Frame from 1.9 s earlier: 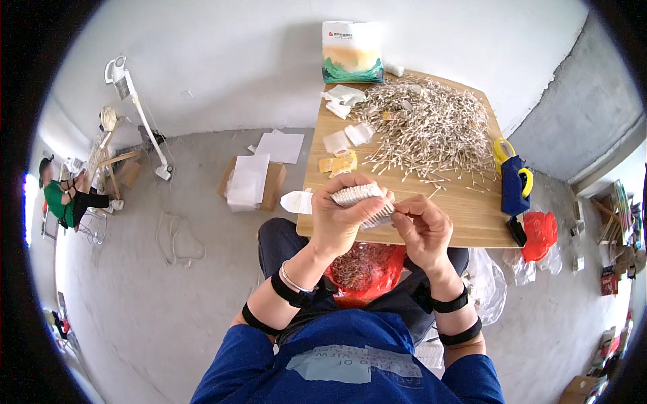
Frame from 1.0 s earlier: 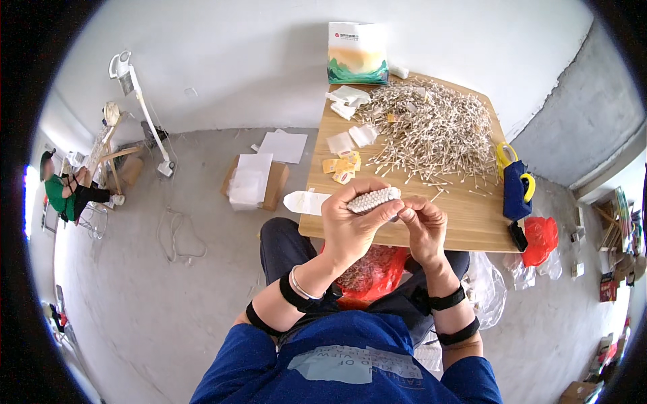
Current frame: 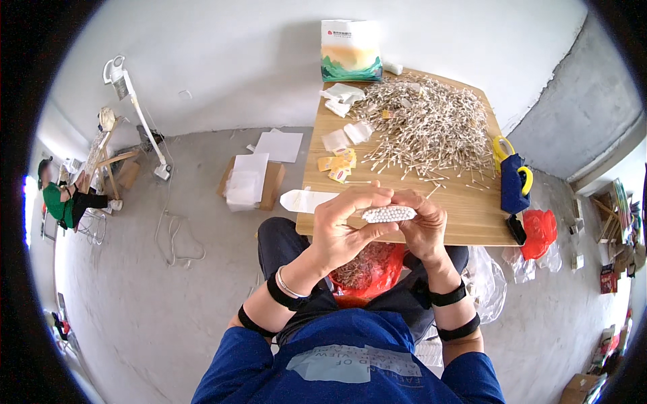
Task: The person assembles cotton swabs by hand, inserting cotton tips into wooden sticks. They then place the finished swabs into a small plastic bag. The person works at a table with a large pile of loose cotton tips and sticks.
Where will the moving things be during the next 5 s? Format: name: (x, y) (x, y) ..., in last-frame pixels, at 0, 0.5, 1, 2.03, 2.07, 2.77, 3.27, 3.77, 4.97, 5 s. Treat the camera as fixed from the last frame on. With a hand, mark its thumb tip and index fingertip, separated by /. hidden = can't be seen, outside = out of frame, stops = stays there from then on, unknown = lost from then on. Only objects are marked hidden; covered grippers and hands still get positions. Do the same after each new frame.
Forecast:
left hand: (394, 228)/(386, 194) (393, 226)/(385, 206) (391, 226)/(381, 206) (389, 229)/(383, 205) (388, 229)/(382, 205) (394, 228)/(387, 209) (396, 226)/(384, 210) (391, 225)/(386, 202) (357, 210)/(365, 185) (351, 204)/(364, 188)

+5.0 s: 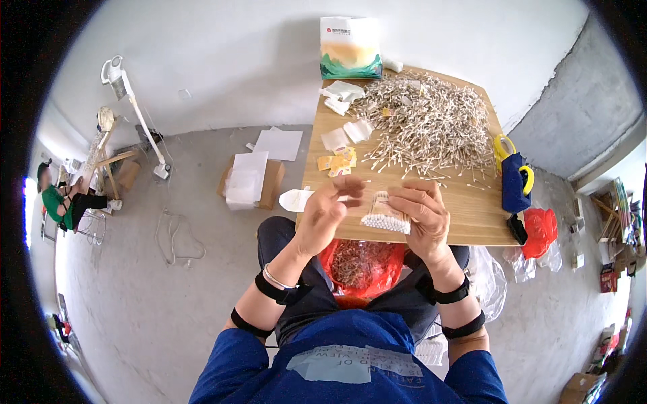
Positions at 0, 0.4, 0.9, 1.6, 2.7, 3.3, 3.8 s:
small clear bag filled with cotton swabs: (385, 215) (362, 201) (360, 209) stops
left hand: (351, 205)/(365, 188) (360, 208)/(359, 199) (359, 214)/(358, 202) (359, 214)/(357, 208) (355, 217)/(352, 208) (357, 215)/(355, 211) (357, 209)/(358, 209)
right hand: (388, 217)/(385, 203) (387, 204)/(389, 177) (364, 216)/(365, 203) (367, 216)/(365, 208) (366, 216)/(364, 210) (363, 215)/(364, 209) (362, 210)/(366, 207)

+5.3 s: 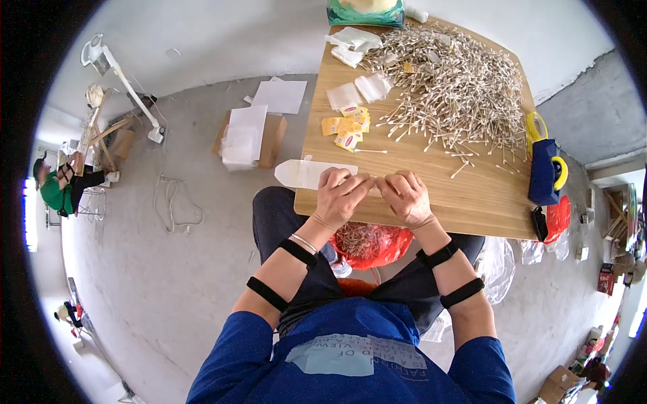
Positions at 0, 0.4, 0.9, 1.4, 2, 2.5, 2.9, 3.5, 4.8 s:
left hand: (363, 193)/(371, 181) (363, 195)/(371, 184) (365, 193)/(371, 185) (371, 180)/(367, 176) (368, 179)/(368, 179) (371, 174)/(370, 173) (371, 174)/(371, 171) (360, 189)/(370, 179) (366, 189)/(370, 182)
right hand: (386, 196)/(381, 183) (384, 199)/(378, 185) (383, 200)/(377, 189) (380, 181)/(380, 178) (383, 180)/(383, 180) (379, 177)/(378, 174) (381, 176)/(381, 174) (390, 193)/(382, 178) (384, 192)/(380, 181)

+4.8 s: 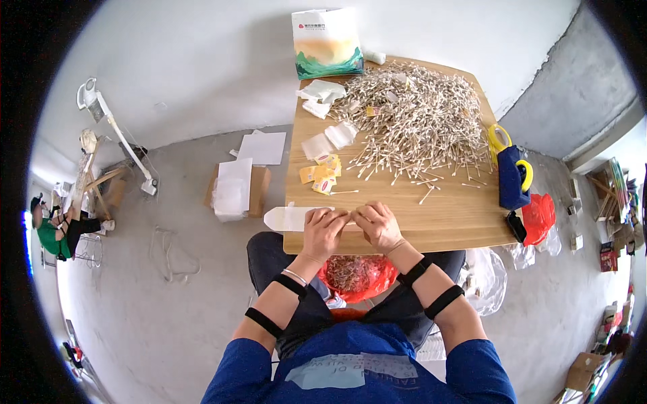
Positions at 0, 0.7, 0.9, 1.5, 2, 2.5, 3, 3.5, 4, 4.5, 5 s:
small clear bag filled with cotton swabs: (350, 218) (357, 236) (366, 251) (375, 261) (386, 270) (390, 271) (398, 271) (417, 282) (417, 266) (401, 241) (398, 225)
left hand: (345, 225)/(347, 218) (349, 215)/(347, 216) (350, 219)/(353, 212) (385, 282)/(390, 263) (396, 290)/(393, 265) (396, 294)/(394, 268) (406, 295)/(409, 273) (427, 301)/(432, 278) (421, 281)/(426, 262) (409, 251)/(404, 235) (403, 234)/(398, 216)
right hand: (361, 226)/(355, 216) (366, 222)/(364, 221) (382, 224)/(378, 224) (384, 246)/(370, 226) (371, 275)/(367, 257) (373, 277)/(369, 263) (379, 281)/(376, 270) (401, 281)/(400, 274) (412, 266)/(411, 262) (393, 247)/(390, 230) (388, 232)/(385, 215)

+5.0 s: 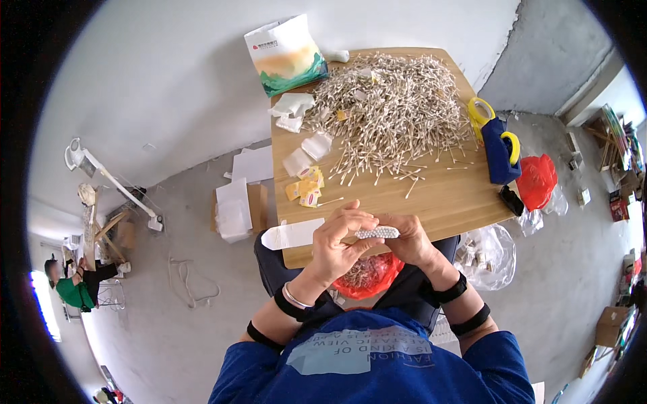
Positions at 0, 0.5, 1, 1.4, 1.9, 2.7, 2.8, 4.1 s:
small clear bag filled with cotton swabs: (377, 232) (373, 232) (373, 232) (373, 243) (368, 248) (353, 231) (352, 232) (350, 241)
left hand: (382, 241)/(373, 226) (377, 238)/(368, 226) (382, 247)/(370, 226) (379, 258)/(370, 236) (376, 262)/(364, 227) (349, 234)/(344, 224) (349, 235)/(344, 223) (354, 243)/(352, 239)
right hand: (372, 238)/(365, 223) (368, 237)/(361, 220) (368, 240)/(361, 226) (366, 249)/(359, 237) (366, 251)/(357, 235) (358, 235)/(356, 223) (358, 236)/(356, 226) (357, 242)/(358, 237)

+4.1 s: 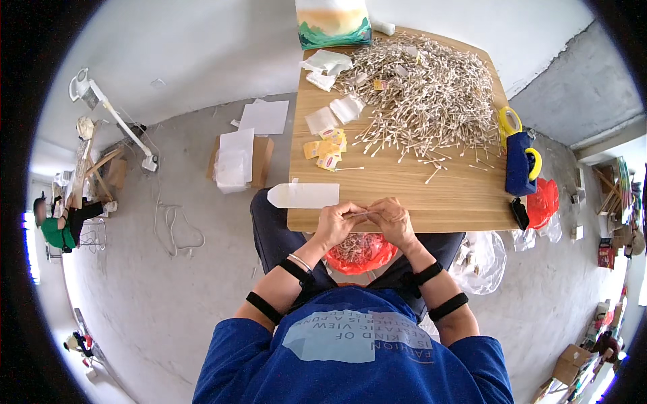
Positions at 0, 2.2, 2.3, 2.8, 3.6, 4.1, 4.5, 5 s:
small clear bag filled with cotton swabs: (361, 214) (367, 209) (368, 207) (367, 211) (439, 214) hidden hidden hidden
left hand: (364, 217)/(362, 213) (357, 220)/(364, 210) (359, 218)/(366, 207) (357, 222)/(364, 212) (331, 211)/(332, 196) (330, 214)/(331, 204) (338, 220)/(337, 208) (346, 223)/(340, 211)
right hand: (368, 217)/(369, 212) (378, 219)/(372, 208) (378, 219)/(373, 207) (374, 225)/(369, 213) (450, 227)/(453, 225) (492, 273)/(497, 276) (464, 210)/(464, 206) (352, 125)/(356, 118)

